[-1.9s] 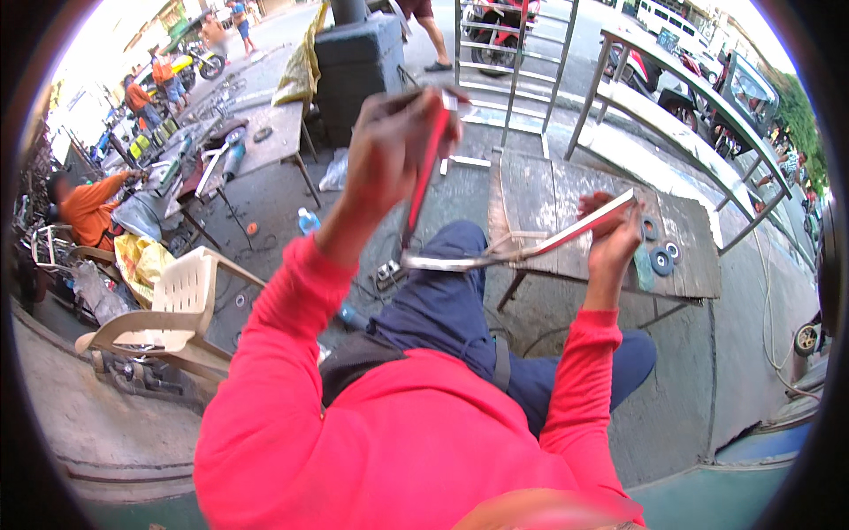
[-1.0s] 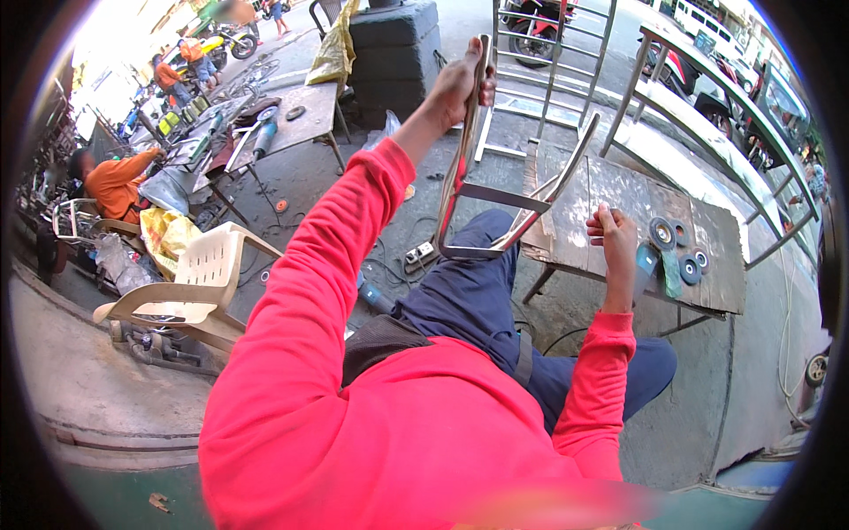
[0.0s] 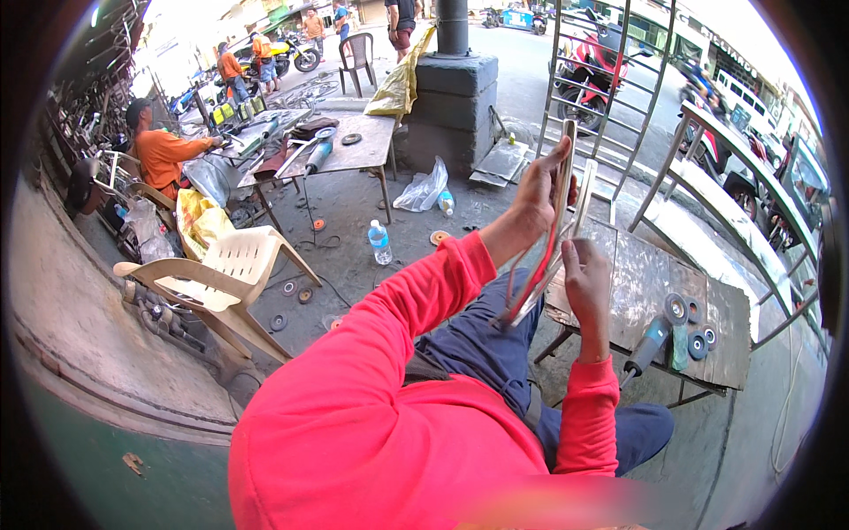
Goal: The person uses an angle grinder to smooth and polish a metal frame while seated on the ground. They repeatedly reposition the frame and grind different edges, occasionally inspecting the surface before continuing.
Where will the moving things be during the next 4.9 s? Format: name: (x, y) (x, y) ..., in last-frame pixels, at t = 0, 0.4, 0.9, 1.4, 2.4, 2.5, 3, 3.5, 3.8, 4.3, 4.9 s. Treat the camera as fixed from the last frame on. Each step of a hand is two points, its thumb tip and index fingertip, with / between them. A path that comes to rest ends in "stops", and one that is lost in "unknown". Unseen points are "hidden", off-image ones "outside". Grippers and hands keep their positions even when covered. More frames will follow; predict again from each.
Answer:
U-shaped shiny steel tube frame: (550, 245) (562, 253) (546, 254) (542, 247) (528, 228) (521, 225) (518, 233) (514, 235) (514, 223) (494, 225) (527, 235)
left hand: (562, 138)/(569, 169) (578, 134)/(592, 158) (568, 159)/(577, 178) (563, 150)/(571, 162) (513, 145)/(531, 150) (505, 147)/(522, 151) (526, 143)/(532, 162) (523, 150)/(528, 166) (525, 154)/(519, 179) (512, 159)/(500, 152) (533, 162)/(544, 167)
right hand: (567, 242)/(568, 249) (575, 235)/(573, 248) (561, 228)/(554, 242) (558, 221)/(555, 235) (531, 228)/(540, 234) (524, 234)/(532, 236) (531, 216)/(531, 227) (525, 226)/(528, 234) (517, 239)/(522, 245) (481, 232)/(502, 229) (514, 241)/(529, 234)

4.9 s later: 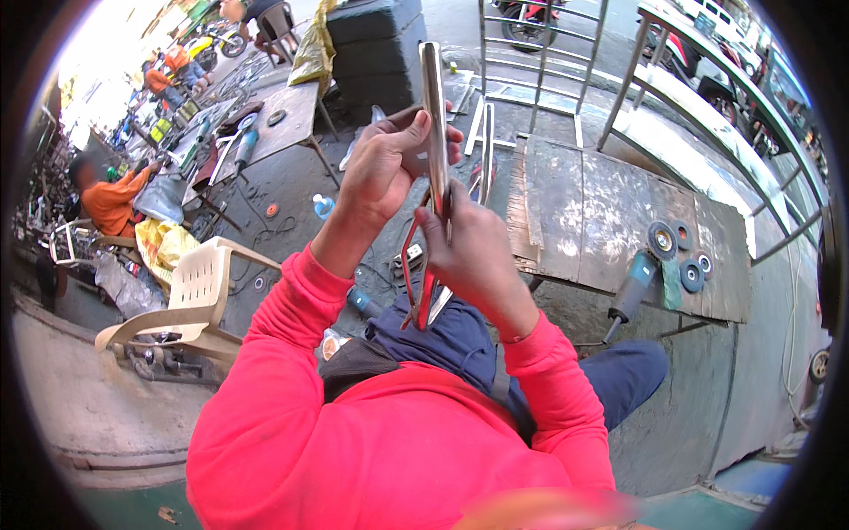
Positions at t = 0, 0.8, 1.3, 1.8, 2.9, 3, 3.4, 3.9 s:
U-shaped shiny steel tube frame: (438, 205) (464, 229) (487, 265) (497, 283) (499, 284) (480, 269) (486, 249) (463, 249)
left hand: (422, 111)/(446, 110) (460, 141)/(491, 142) (449, 103)/(484, 146) (481, 91)/(503, 104) (434, 57)/(477, 87) (441, 45)/(479, 74) (443, 41)/(462, 66) (413, 46)/(433, 71)
right hand: (423, 217)/(445, 200) (591, 235)/(594, 238) (609, 273)/(612, 282) (615, 271)/(616, 282) (619, 260)/(600, 260) (635, 252)/(602, 242) (641, 242)/(606, 230) (620, 265)/(582, 237)

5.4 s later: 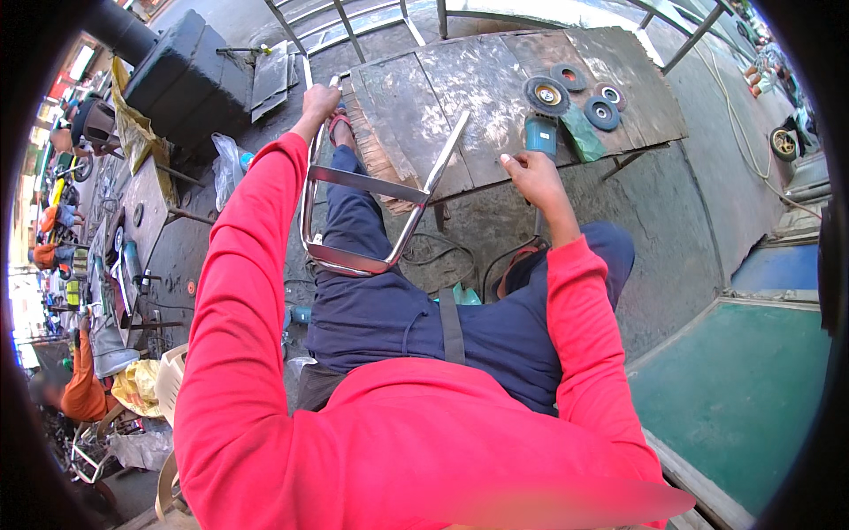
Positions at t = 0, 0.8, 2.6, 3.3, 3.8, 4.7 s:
U-shaped shiny steel tube frame: (369, 184) (380, 180) (386, 167) (399, 150) (386, 162) (381, 167)
left hand: (339, 84)/(329, 102) (297, 140)/(300, 150) (305, 228)/(317, 231) (303, 208)/(313, 213) (311, 213)/(317, 219) (456, 175)/(443, 181)
right hand: (502, 157)/(512, 167) (538, 143)/(541, 156) (547, 143)/(548, 153) (556, 142)/(556, 153) (536, 149)/(564, 155) (545, 132)/(539, 141)

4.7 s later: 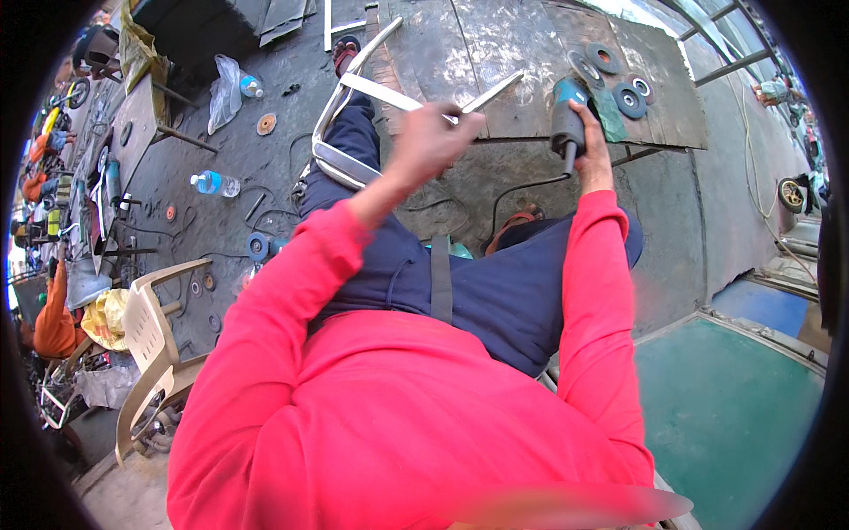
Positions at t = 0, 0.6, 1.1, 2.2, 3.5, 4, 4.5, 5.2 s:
teal and black angle grinder: (570, 109) (557, 101) (595, 84) (666, 173) (635, 143) (628, 158) (621, 162) (616, 167)
left hand: (478, 118)/(460, 123) (571, 147)/(559, 148) (575, 175)/(561, 159) (628, 217)/(604, 203) (582, 216)/(591, 198) (612, 216)/(610, 214) stops
right hand: (573, 101)/(564, 109) (583, 98)/(551, 101) (634, 97)/(582, 75) (698, 180)/(667, 153) (648, 143)/(623, 137) (628, 142)/(617, 156) (623, 139)/(616, 162) (616, 141)/(618, 170)

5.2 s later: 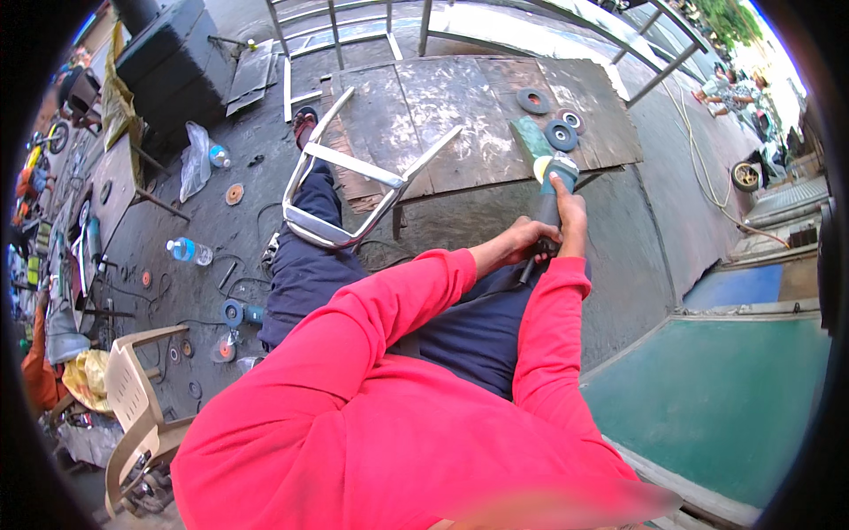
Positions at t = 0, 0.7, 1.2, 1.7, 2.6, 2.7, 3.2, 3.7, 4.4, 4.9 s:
U-shaped shiny steel tube frame: (354, 166) (354, 166) (354, 166) (354, 166) (377, 179) (379, 181) (288, 128) (292, 102) (302, 99) (302, 106)
teal and black angle grinder: (553, 199) (556, 161) (572, 148) (595, 162) (569, 163) (569, 163) (554, 164) (536, 156) (466, 168) (429, 199)
left hand: (559, 238)/(556, 241) (545, 220)/(533, 204) (547, 182)/(546, 155) (617, 176)/(589, 144) (448, 149)/(417, 148) (450, 148)/(426, 155) (306, 7)/(312, 34) (256, 13)/(263, 18) (265, 17)/(262, 40) (267, 30)/(274, 48)
right hand: (551, 174)/(558, 202) (575, 151)/(547, 163) (597, 146)/(554, 133) (609, 155)/(575, 135) (578, 149)/(561, 150) (580, 151)/(563, 150) (564, 146)/(549, 147) (540, 142)/(524, 149) (457, 162)/(457, 168) (413, 194)/(421, 196)

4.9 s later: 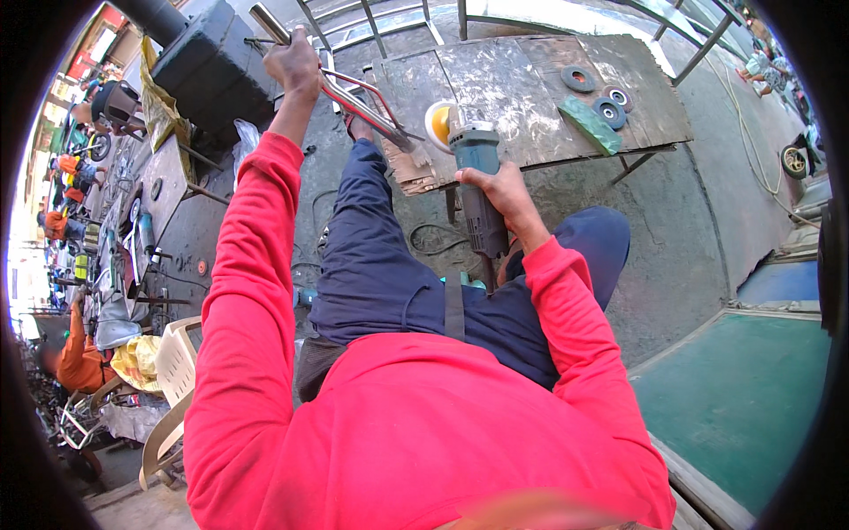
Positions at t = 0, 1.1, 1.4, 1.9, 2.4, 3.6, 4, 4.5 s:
U-shaped shiny steel tube frame: (345, 95) (352, 91) (363, 92) (369, 89) stops
teal and black angle grinder: (478, 179) (480, 165) (475, 164) (474, 157) (476, 153) (467, 145) (466, 141) (455, 131)
left hand: (299, 27)/(309, 44) (297, 28)/(302, 44) (309, 24)/(316, 40) (317, 24)/(324, 37) (311, 30)/(322, 39) (313, 35)/(322, 46) stops
right hand: (461, 175)/(470, 177) (463, 159)/(473, 168) (458, 157)/(467, 164) (457, 148)/(464, 156) (457, 142)/(465, 148) (451, 136)/(457, 143) (448, 128)/(454, 138) (440, 123)/(446, 132)

